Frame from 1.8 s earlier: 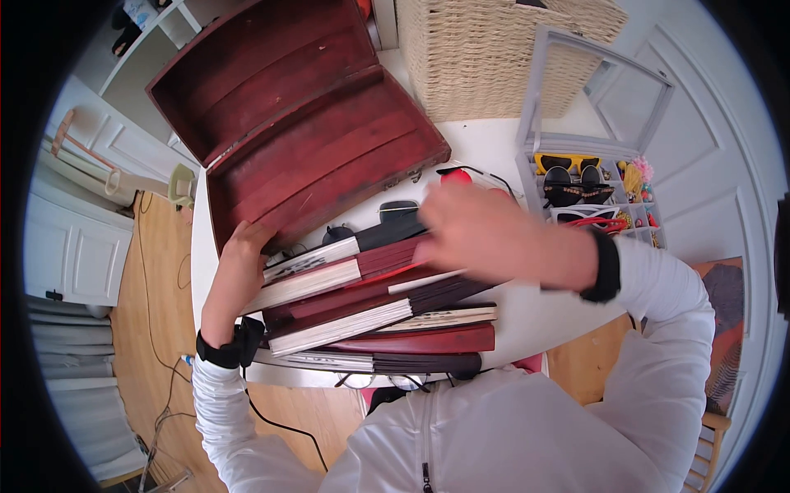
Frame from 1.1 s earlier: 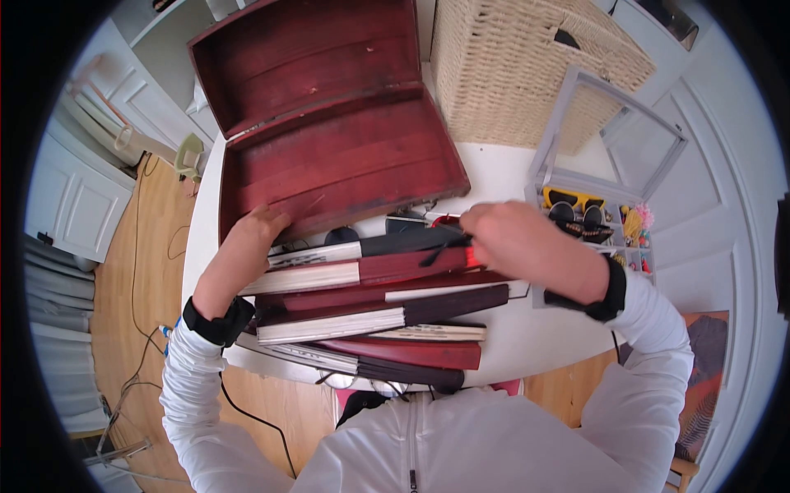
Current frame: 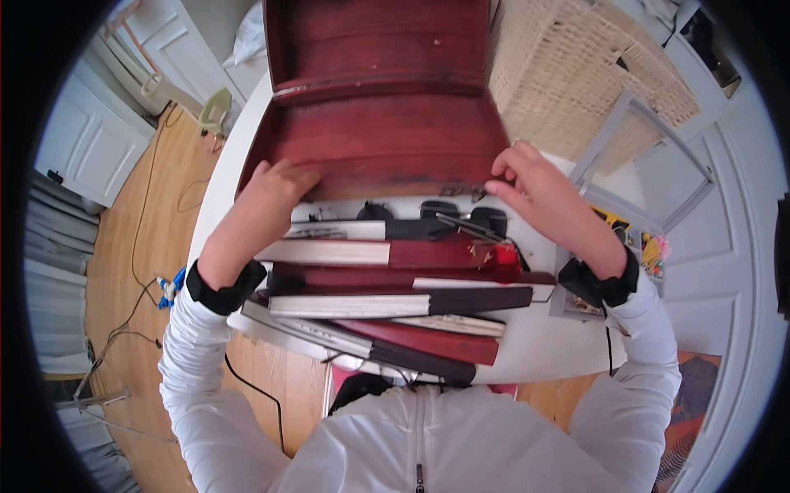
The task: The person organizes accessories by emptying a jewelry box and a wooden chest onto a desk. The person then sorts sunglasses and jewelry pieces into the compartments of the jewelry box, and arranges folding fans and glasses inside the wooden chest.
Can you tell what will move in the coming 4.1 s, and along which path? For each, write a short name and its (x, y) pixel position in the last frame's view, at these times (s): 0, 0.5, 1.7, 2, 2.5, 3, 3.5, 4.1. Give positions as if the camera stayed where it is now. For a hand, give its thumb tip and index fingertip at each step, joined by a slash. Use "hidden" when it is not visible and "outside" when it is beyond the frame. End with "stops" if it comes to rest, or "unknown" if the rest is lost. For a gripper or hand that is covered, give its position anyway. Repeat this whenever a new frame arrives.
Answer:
red wooden chest: (378, 105) (384, 77) (387, 79) (386, 93) (385, 91) (379, 111) (378, 96) (370, 100)
dark purple and white folding fan: (401, 302) (401, 302) (401, 302) (401, 302) (401, 302) (391, 304) (389, 304) (359, 116)
left hand: (283, 205)/(314, 180) (296, 213)/(315, 198) (291, 183)/(311, 159) (300, 189)/(318, 170) (308, 177)/(320, 148) (300, 191)/(321, 153) (297, 181)/(300, 152) (319, 213)/(324, 192)
right hand: (494, 194)/(502, 179) (471, 6)/outside outside (573, 33)/(578, 11) (519, 224)/(517, 200) (496, 317)/(495, 287) (490, 313)/(486, 288) (445, 123)/(448, 108)

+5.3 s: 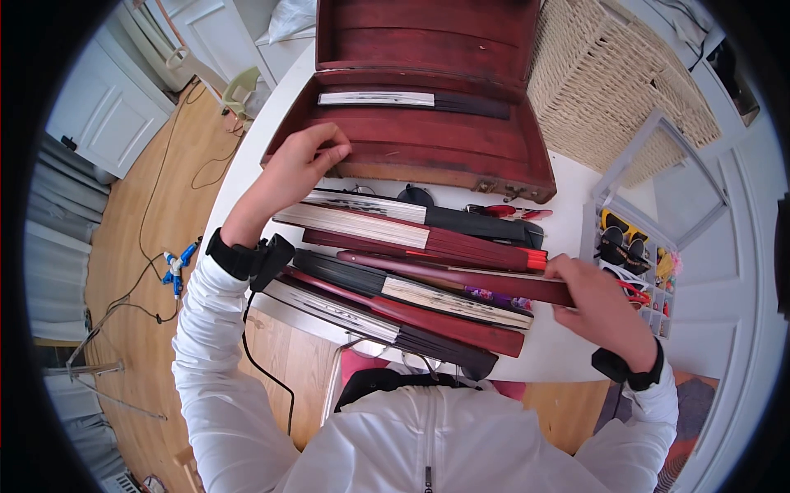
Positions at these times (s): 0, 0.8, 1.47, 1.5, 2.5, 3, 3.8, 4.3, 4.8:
maroon folding fan with short white edge: (463, 279) (400, 114) (413, 107) (414, 107) (454, 100) stops
maroon and white folding fan: (417, 237) (417, 237) (417, 237) (417, 237) (399, 237) (426, 112) (419, 110) stops
left hand: (346, 151)/(340, 151) (343, 178)/(347, 171) (341, 173)/(350, 166) (341, 173)/(350, 165) (336, 244)/(347, 209) (375, 114)/(393, 92) (301, 120)/(287, 122) (277, 109)/(268, 99) (334, 231)/(358, 194)
right hand: (561, 306)/(560, 277) (459, 126)/(453, 101) (470, 106)/(476, 90) (473, 109)/(482, 92) (533, 211)/(520, 189) (533, 209)/(522, 192) (536, 195)/(530, 173) (532, 212)/(529, 184) (468, 268)/(472, 241)

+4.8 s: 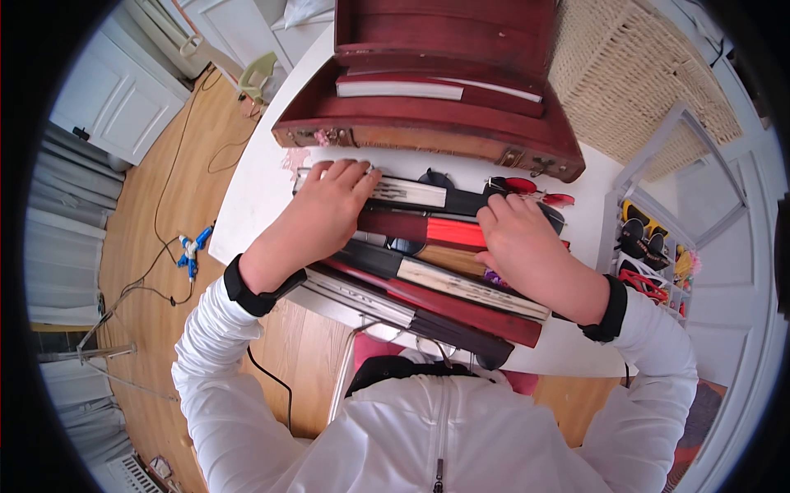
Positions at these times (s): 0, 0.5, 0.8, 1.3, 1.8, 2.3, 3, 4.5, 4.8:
maroon and bright red folding fan: (438, 230) (503, 237) (452, 53) (423, 92) (479, 82) (479, 82) hidden hidden hidden
black and white ink-patterned folding fan: (434, 197) (432, 199) (409, 201) (354, 148) (454, 82) (448, 108) (431, 97) stops
black and cream folding fan: (426, 276) (426, 276) (426, 276) (426, 276) (426, 276) (426, 276) (418, 269) (446, 117) (435, 111)
red and black folding fan: (426, 299) (426, 299) (426, 299) (426, 299) (426, 299) (426, 299) (414, 294) (385, 90) (291, 1)
left hand: (351, 212)/(376, 175) (348, 213)/(367, 181) (331, 224)/(350, 188) (244, 185)/(250, 138) (378, 85)/(396, 62) (373, 94)/(386, 81) (362, 301)/(370, 273) (227, 155)/(226, 145) (274, 8)/(289, 2)
right hand: (486, 254)/(491, 226) (547, 257)/(543, 212) (522, 82)/(502, 49) (471, 103)/(471, 87) (528, 75)/(534, 69) (523, 116)/(532, 113) (491, 306)/(496, 281) (494, 130)/(492, 100) (413, 33)/(412, 7)

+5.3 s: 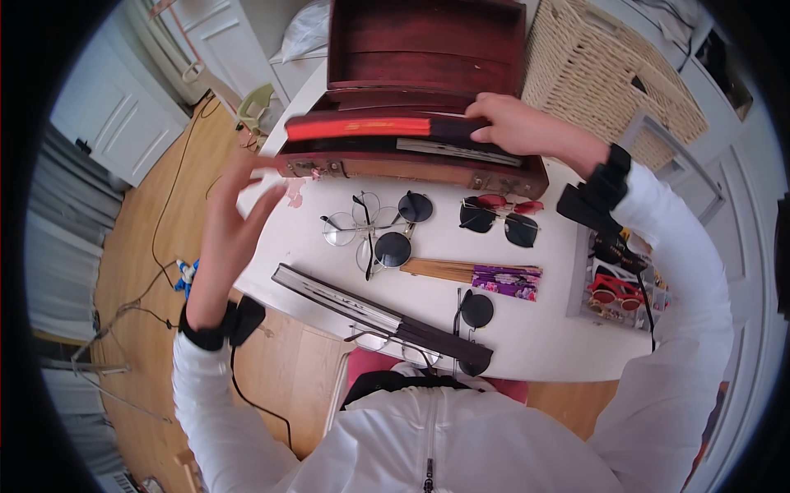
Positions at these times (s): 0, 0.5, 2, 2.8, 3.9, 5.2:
red and black folding fan: (395, 127) (389, 150) (418, 167) stops
dark brown and gray-white folding fan: (385, 323) (386, 319) (515, 63) (408, 145) (423, 179) (423, 179)
purple floral folding fan: (474, 276) (474, 276) (474, 276) (474, 276) (465, 128) hidden
left hand: (280, 189)/(280, 164) (313, 308)/(325, 279) (413, 102)/(392, 72) (271, 204)/(268, 176) (464, 226)/(464, 205) (320, 184)/(330, 170)
right hand: (475, 134)/(468, 116) (469, 159)/(476, 139) (587, 218)/(581, 186) (450, 156)/(447, 136) (580, 157)/(579, 147) (419, 173)/(413, 172)

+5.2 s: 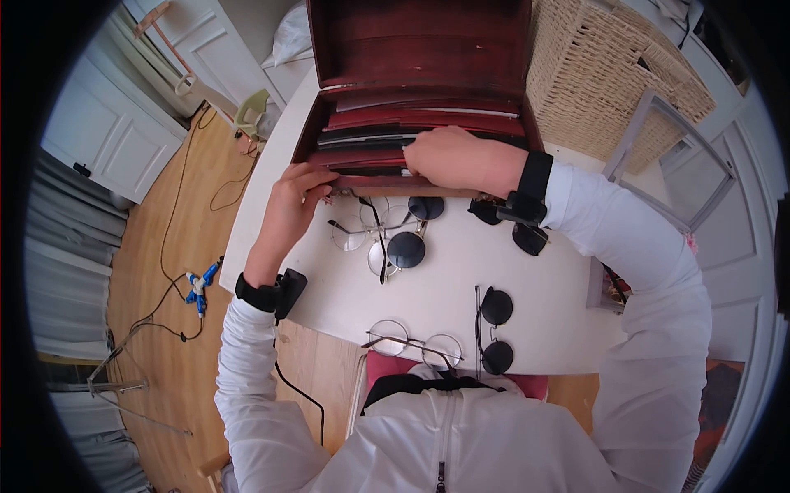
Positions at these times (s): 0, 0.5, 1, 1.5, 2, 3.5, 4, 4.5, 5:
red-lens sunglasses: (514, 200) (514, 200) (514, 200) (523, 210) (529, 209) (522, 270) (537, 250) (432, 121) (432, 72)
square dark sunglasses: (509, 224) (509, 224) (509, 224) (509, 224) (509, 224) (508, 278) stops
round dark sunglasses: (416, 228) (416, 228) (416, 228) (436, 256) (441, 262) stops
round clear glasses: (360, 224) (360, 224) (373, 229) (386, 235) (389, 245) stops
left hand: (324, 189)/(333, 173) (322, 184)/(334, 171) (389, 257)/(405, 222) (414, 304)/(437, 258) (389, 204)/(401, 189) (390, 209)/(419, 186) (417, 211)/(430, 168) (454, 139)/(452, 110) (373, 62)/(372, 50)
right hand: (426, 169)/(420, 168) (548, 266)/(569, 235) (539, 247)/(550, 213) (559, 225)/(558, 219) (561, 214)/(557, 210) (559, 281)/(558, 278) (574, 252)/(570, 244) (470, 115)/(468, 80) (485, 69)/(477, 71)

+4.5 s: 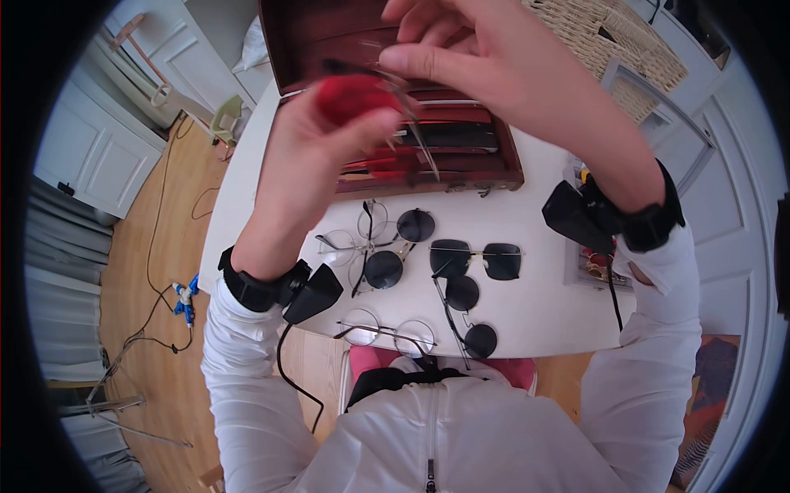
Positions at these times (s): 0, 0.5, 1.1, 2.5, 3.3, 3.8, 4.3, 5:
red-lens sunglasses: (368, 101) (383, 60) (433, 83) (432, 101) hidden hidden hidden hidden
square dark sunglasses: (475, 259) (475, 259) (475, 259) (481, 253) (438, 106) (442, 104) (439, 98) (435, 97)
left hand: (389, 115)/(388, 88) (324, 56)/(324, 45) (395, 81)/(394, 77) (467, 262)/(459, 240) (414, 106)/(419, 93) (397, 93)/(396, 80) (405, 79)/(405, 77) (408, 80)/(398, 83)
right hand: (393, 86)/(398, 57) (434, 51)/(429, 55) (453, 69)/(449, 68) (508, 267)/(513, 243) (463, 102)/(464, 99) (459, 97)/(459, 90) (458, 93)/(458, 85) (453, 93)/(456, 87)

